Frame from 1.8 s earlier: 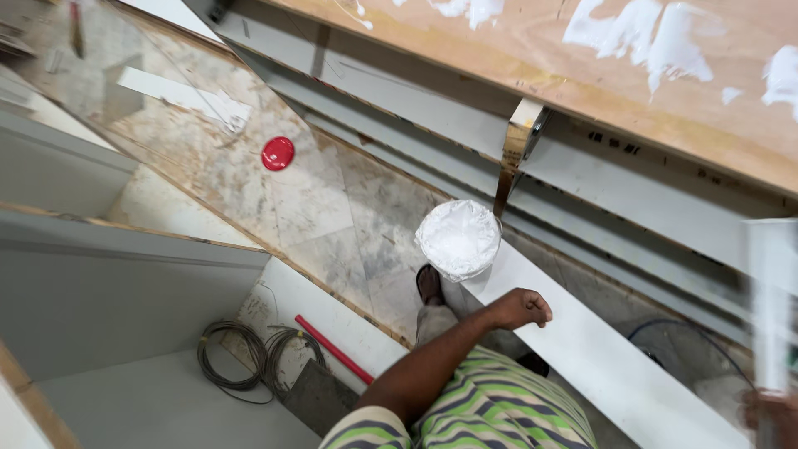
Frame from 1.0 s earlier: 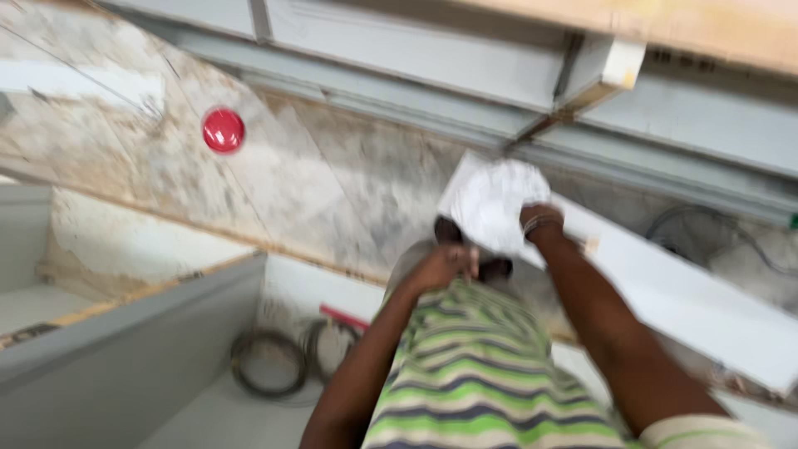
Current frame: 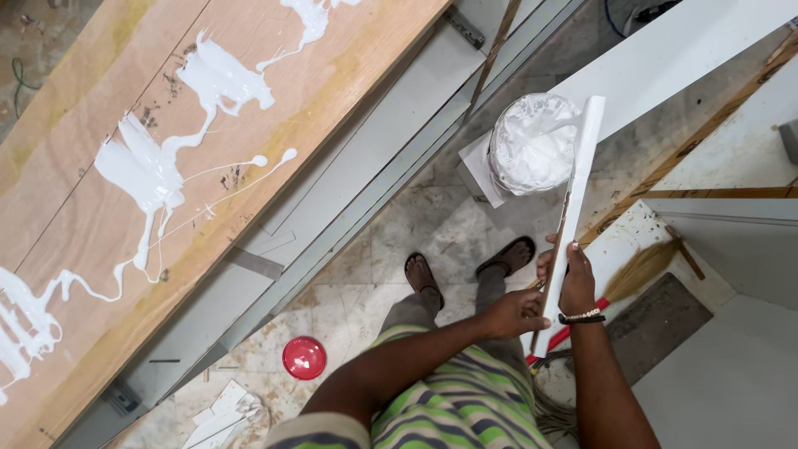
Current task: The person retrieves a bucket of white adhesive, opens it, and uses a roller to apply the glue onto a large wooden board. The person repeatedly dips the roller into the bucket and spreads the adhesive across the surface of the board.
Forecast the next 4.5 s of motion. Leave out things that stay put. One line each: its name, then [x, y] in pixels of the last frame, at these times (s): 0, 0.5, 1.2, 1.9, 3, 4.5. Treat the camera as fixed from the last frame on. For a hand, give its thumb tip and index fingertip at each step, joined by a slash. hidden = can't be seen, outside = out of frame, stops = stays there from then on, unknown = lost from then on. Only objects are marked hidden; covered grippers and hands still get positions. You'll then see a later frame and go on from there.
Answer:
long white wooden glue-spreading stick: [570, 224] [589, 186] [609, 151] [547, 20] [409, 10] [426, 21]
left hand: [549, 325]/[548, 310] [514, 288]/[503, 269] [528, 264]/[518, 239] [549, 200]/[555, 194] [459, 94]/[475, 103] [474, 98]/[496, 95]
right hand: [577, 241]/[549, 239] [580, 217]/[521, 223] [604, 197]/[536, 195] [537, 138]/[527, 122] [427, 49]/[428, 73] [432, 7]/[433, 54]

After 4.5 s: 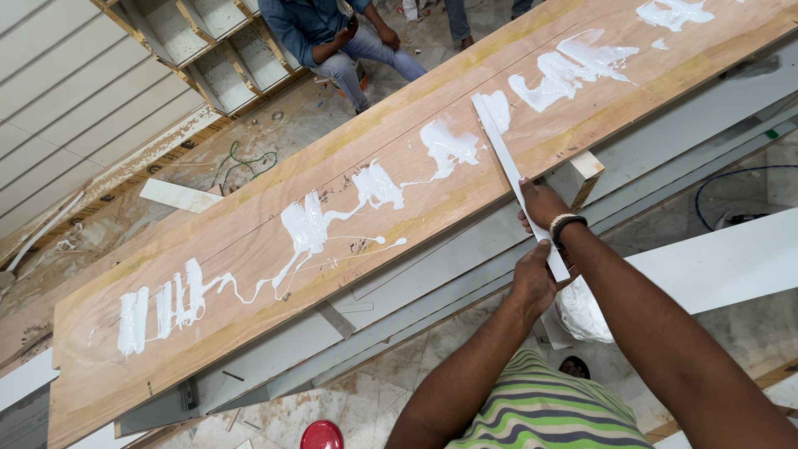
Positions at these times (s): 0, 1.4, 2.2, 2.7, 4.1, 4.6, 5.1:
long white wooden glue-spreading stick: [520, 187] [606, 308] [623, 391] [632, 386] [647, 323] [627, 296] [630, 267]
left hand: [545, 243]/[563, 245] [521, 331]/[518, 335] [521, 316]/[523, 321] [490, 324]/[491, 341] [469, 400]/[477, 409] [487, 382]/[491, 386] [459, 368]/[470, 374]
right hand: [526, 180]/[520, 208] [657, 335]/[612, 353] [650, 393]/[622, 411] [657, 395]/[642, 419] [651, 340]/[664, 334] [639, 323]/[653, 316] [542, 304]/[540, 305]

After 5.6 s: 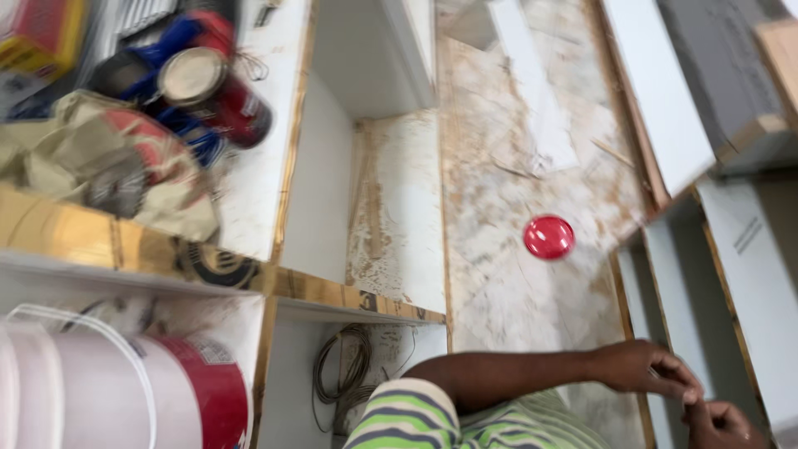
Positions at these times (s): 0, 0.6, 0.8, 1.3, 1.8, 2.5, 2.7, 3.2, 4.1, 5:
left hand: [685, 399]/[685, 395] [540, 252]/[542, 256] [506, 209]/[510, 215] [464, 96]/[470, 113] [460, 127]/[463, 134] [515, 174]/[520, 179] [514, 182]/[521, 188] [486, 300]/[503, 300] outside outside
right hand: [687, 382]/[688, 404] [546, 255]/[562, 256] [515, 212]/[517, 217] [476, 106]/[476, 107] [466, 131]/[467, 130] [519, 162]/[522, 161] [509, 171]/[511, 170] [490, 291]/[493, 287] outside outside

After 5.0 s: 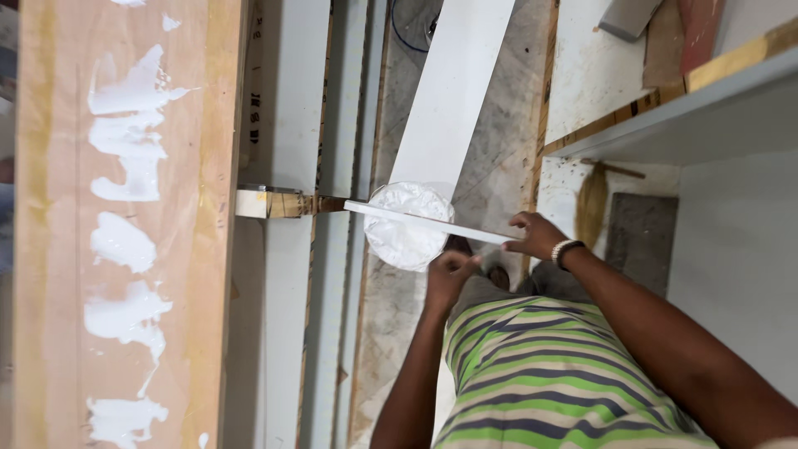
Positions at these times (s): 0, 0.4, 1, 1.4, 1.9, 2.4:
long white wooden glue-spreading stick: [434, 224] [418, 209] stops
left hand: [479, 259]/[470, 269] [450, 257]/[449, 255] [465, 215]/[479, 209] [487, 142]/[488, 143] [458, 63]/[466, 72] [478, 54]/[478, 63]
right hand: [506, 248]/[516, 224] [482, 203]/[488, 180] [556, 67]/[567, 65] outside [619, 92]/[643, 98] [636, 28]/[652, 28]

